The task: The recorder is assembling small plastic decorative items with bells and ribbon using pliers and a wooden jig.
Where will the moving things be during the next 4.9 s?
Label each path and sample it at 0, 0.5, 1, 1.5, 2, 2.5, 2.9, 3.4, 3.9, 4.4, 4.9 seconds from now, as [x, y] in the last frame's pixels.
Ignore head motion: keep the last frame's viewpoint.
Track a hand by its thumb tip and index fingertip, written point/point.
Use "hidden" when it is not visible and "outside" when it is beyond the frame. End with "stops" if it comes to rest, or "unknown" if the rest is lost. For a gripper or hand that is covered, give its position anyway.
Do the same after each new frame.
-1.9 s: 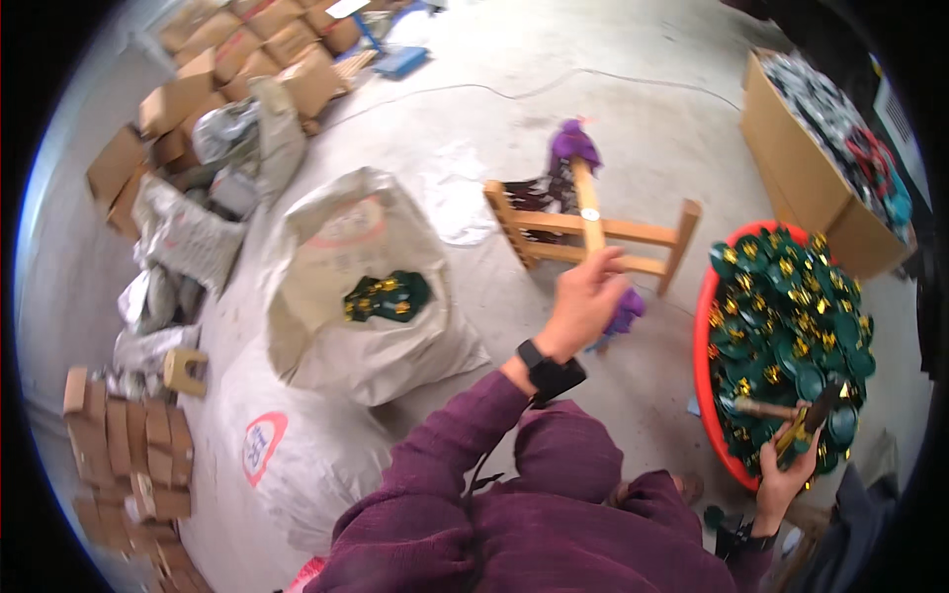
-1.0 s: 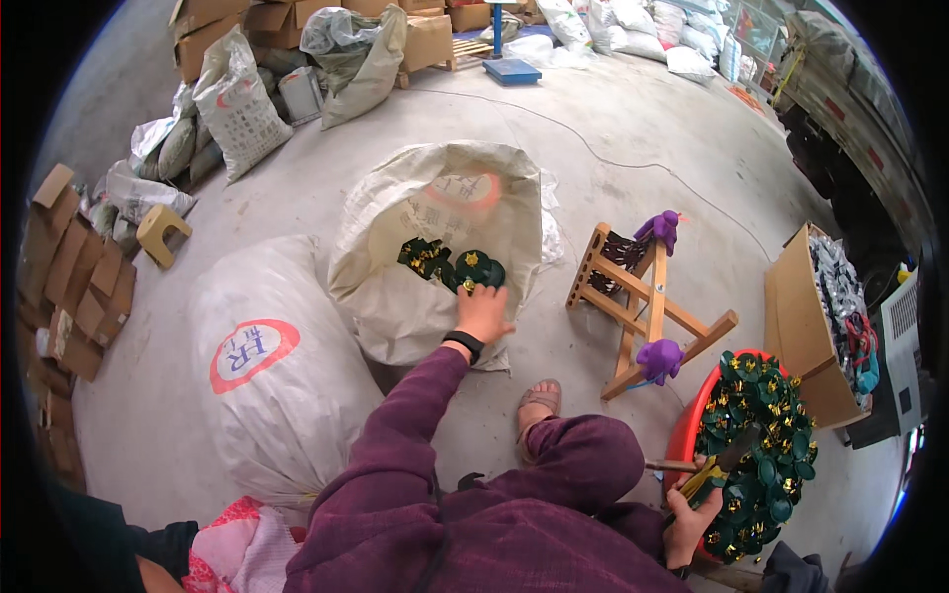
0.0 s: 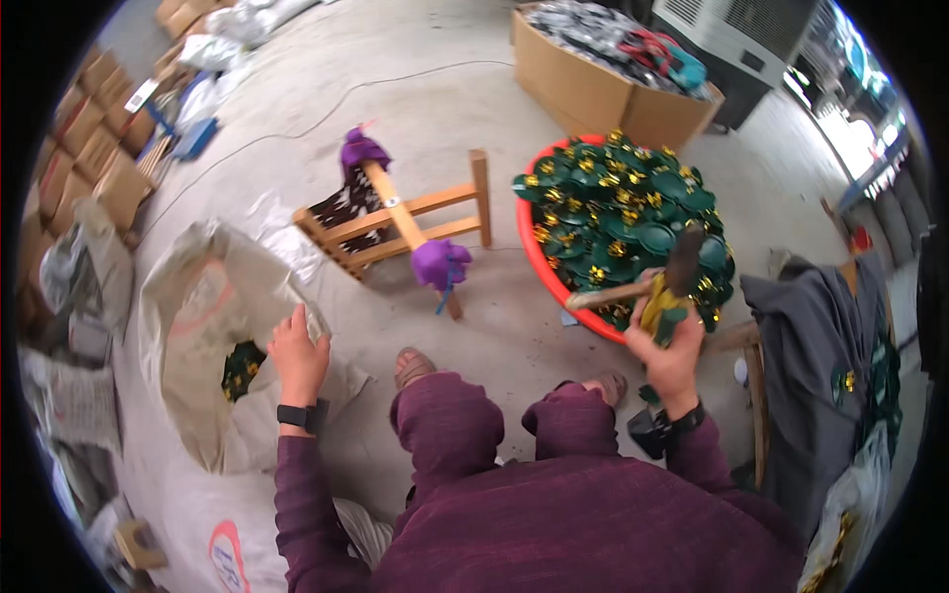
yellow and green pliers: [670, 289] [719, 290] [708, 279] [637, 224] [440, 244] [553, 147] [409, 257] [646, 235] [717, 266] [661, 322] [774, 340]
metal punch rod: [611, 295] [662, 283] [653, 279] [563, 233] [477, 206] [455, 235] [438, 225] [579, 248] [637, 269] [578, 351] [694, 311]
green plastic disc with gold ornament: hidden hidden [554, 219] [453, 259] [459, 263] [464, 267] hidden hidden hidden hidden hidden
left hand: [324, 337]/[305, 309] [546, 239]/[544, 232] [562, 244]/[559, 242] [441, 262]/[443, 243] [456, 270]/[450, 244] [461, 254]/[456, 241] [461, 277]/[454, 260] [278, 317]/[249, 305] [283, 312]/[274, 301] [278, 356]/[261, 347] [659, 246]/[656, 242]
right hand: [631, 330]/[650, 278] [680, 317]/[699, 277] [670, 308]/[687, 269] [599, 268]/[602, 209] [466, 262]/[444, 218] [533, 191]/[519, 122] [450, 277]/[422, 233] [616, 276]/[624, 220] [666, 306]/[691, 254] [620, 376]/[630, 316] [719, 356]/[750, 309]

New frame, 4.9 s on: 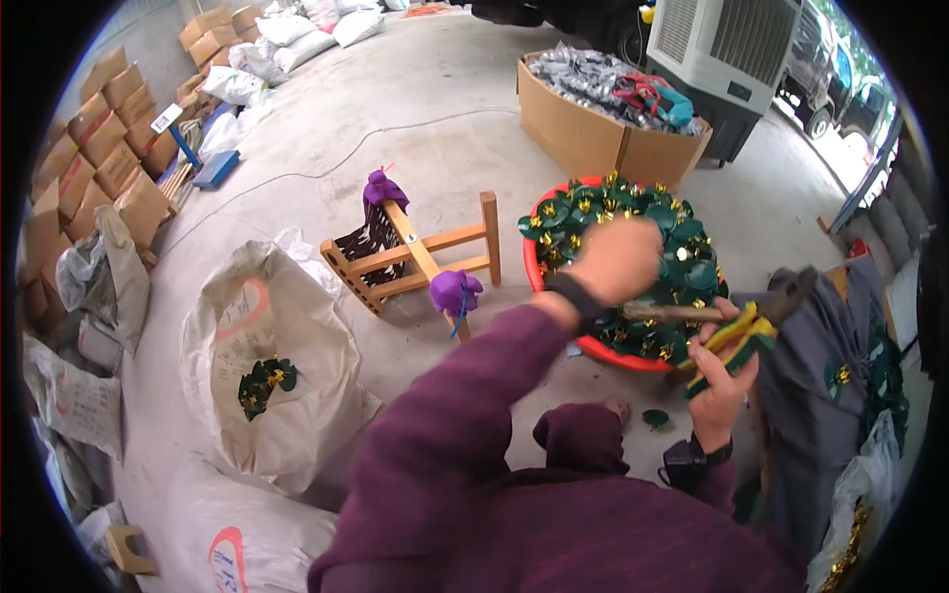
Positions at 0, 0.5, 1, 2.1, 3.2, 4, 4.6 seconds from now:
yellow and green pliers: [750, 329] [737, 353] [716, 343] [709, 339] [680, 332] [712, 318] [689, 281]
metal punch rod: [672, 313] [676, 341] [656, 341] [651, 344] [624, 333] [663, 311] [630, 285]
green plastic disc with gold ornament: hidden hidden hidden hidden hidden [599, 314] [501, 279]
left hand: [640, 262]/[638, 260] [668, 304]/[657, 310] [644, 300]/[634, 306] [371, 338]/[348, 329] [229, 388]/[227, 370] [594, 320]/[591, 305] [506, 285]/[497, 269]
right hand: [699, 350]/[724, 306] [696, 374]/[725, 331] [676, 374]/[702, 328] [676, 369]/[696, 325] [652, 358]/[664, 314] [674, 344]/[695, 303] [653, 311]/[665, 272]

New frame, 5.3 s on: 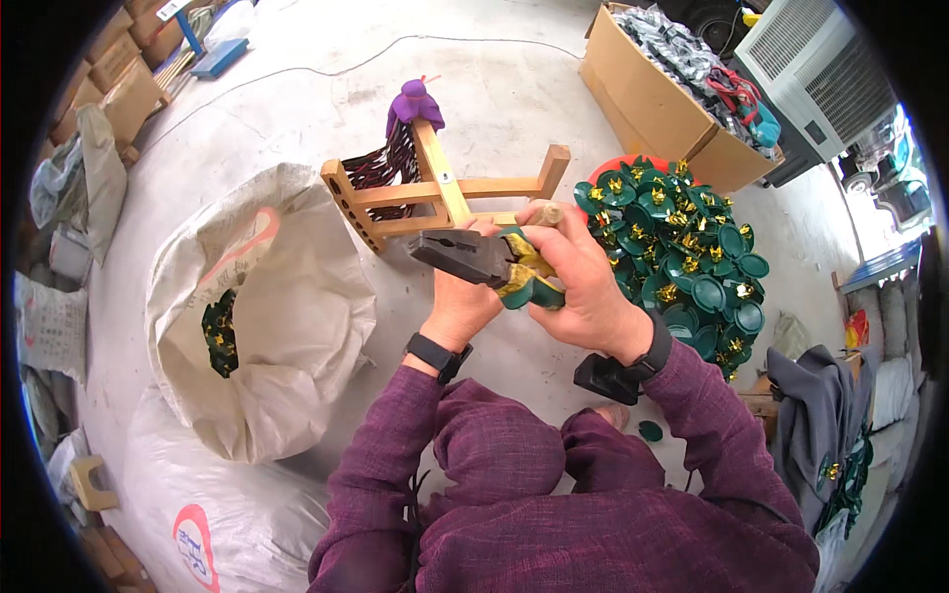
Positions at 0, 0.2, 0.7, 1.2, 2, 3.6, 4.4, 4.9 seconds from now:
yellow and green pliers: [501, 267] [517, 263] [530, 248] [768, 233] [762, 296] [639, 216] [791, 320] [744, 303]
metal punch rod: [544, 216] [507, 216] [590, 209] [688, 205] [693, 268] [571, 218] [737, 296] [704, 290]
green plastic disc with gold ornament: hidden hidden hidden hidden [567, 263] [442, 257] hidden hidden
left hand: [515, 269]/[508, 241] [511, 266]/[506, 248] [503, 264]/[499, 245] [306, 274]/[290, 238] [558, 257]/[558, 251] [440, 256]/[430, 244] [643, 314]/[653, 296] [647, 305]/[654, 302]
right hand: [525, 291]/[513, 234] [559, 286]/[542, 224] [574, 282]/[551, 215] [722, 263]/[750, 212] [716, 315]/[740, 270] [616, 265]/[632, 193] [751, 334]/[776, 301] [716, 325]/[745, 296]

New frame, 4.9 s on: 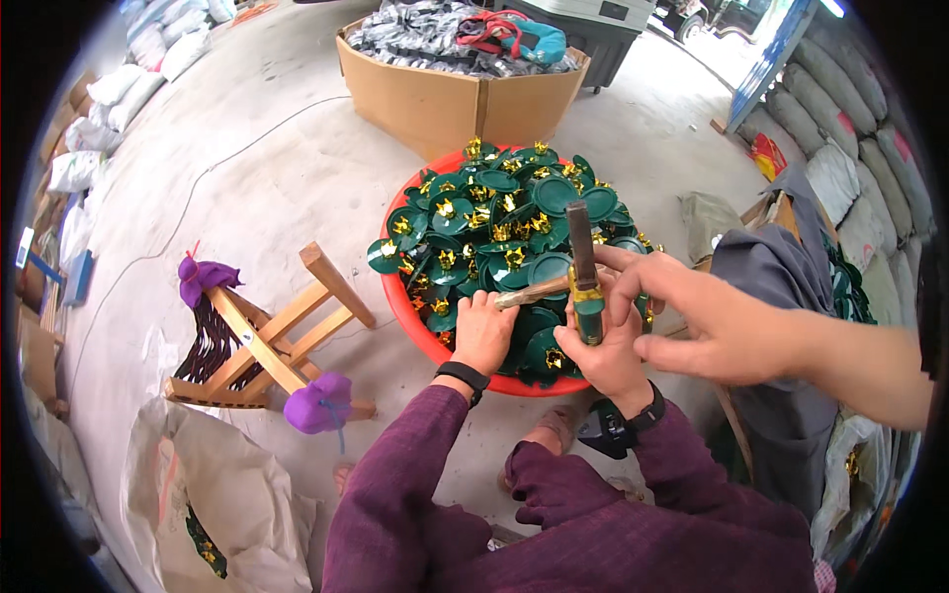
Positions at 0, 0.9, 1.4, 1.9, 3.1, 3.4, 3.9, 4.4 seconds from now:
yellow and green pliers: [586, 279] [470, 358] [529, 353] [561, 349] [369, 445] [359, 446] [376, 436] [340, 454]
metal punch rod: [532, 292] [574, 357] [574, 440] [702, 279] stops
right hand: [566, 324]/[581, 273] [529, 411]/[534, 360] [570, 440]/[587, 390] [573, 436]/[594, 394] [390, 530]/[382, 463] [396, 544]/[369, 463] [415, 519]/[393, 457] [405, 561]/[358, 493]

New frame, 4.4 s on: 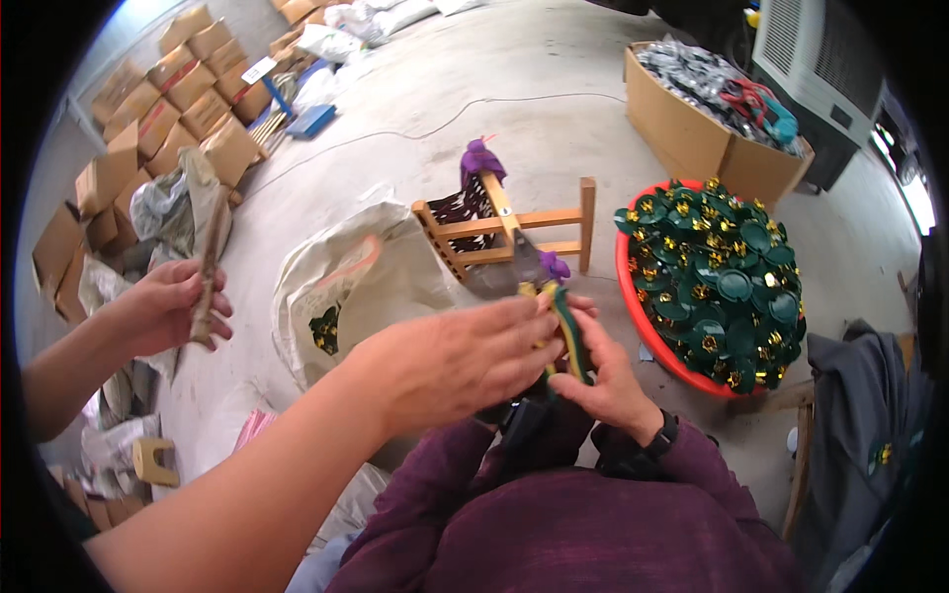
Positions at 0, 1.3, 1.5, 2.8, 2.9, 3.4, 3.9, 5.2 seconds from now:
yellow and green pliers: [546, 299] [378, 310] stops
wooden folding stool jig with purple cloth: [507, 225] [507, 225] [507, 225] [496, 232] [493, 225] [533, 195] [544, 197] [544, 197]
left hand: [569, 279]/[597, 284] [590, 359]/[586, 368] [585, 349]/[582, 358] [525, 246]/[518, 244] [523, 236]/[519, 236] [546, 209]/[539, 206] [534, 316]/[527, 302] [691, 417]/[683, 403]
right hand: [552, 379]/[564, 306] [641, 444]/[653, 418] [638, 435]/[650, 409] [634, 453]/[640, 423] [638, 455]/[643, 425] [654, 452]/[650, 426] [659, 442]/[658, 423] [698, 480]/[696, 473]

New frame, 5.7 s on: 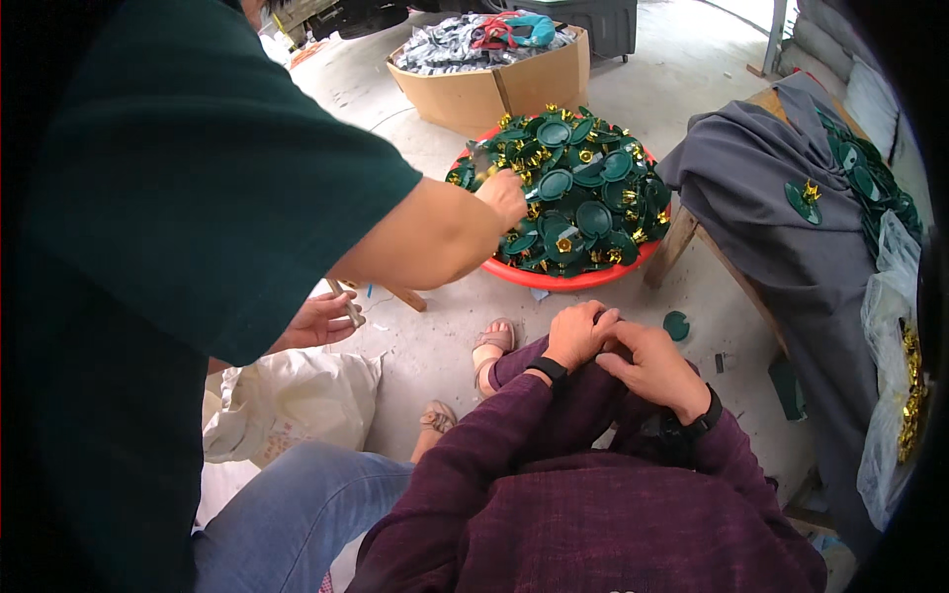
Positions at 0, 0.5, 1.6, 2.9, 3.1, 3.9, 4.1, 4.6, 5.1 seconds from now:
right hand: [604, 362]/[603, 342] [594, 363]/[592, 344] [594, 366]/[591, 347] [594, 367]/[592, 347] [595, 366]/[592, 348] [593, 368]/[591, 350] stops

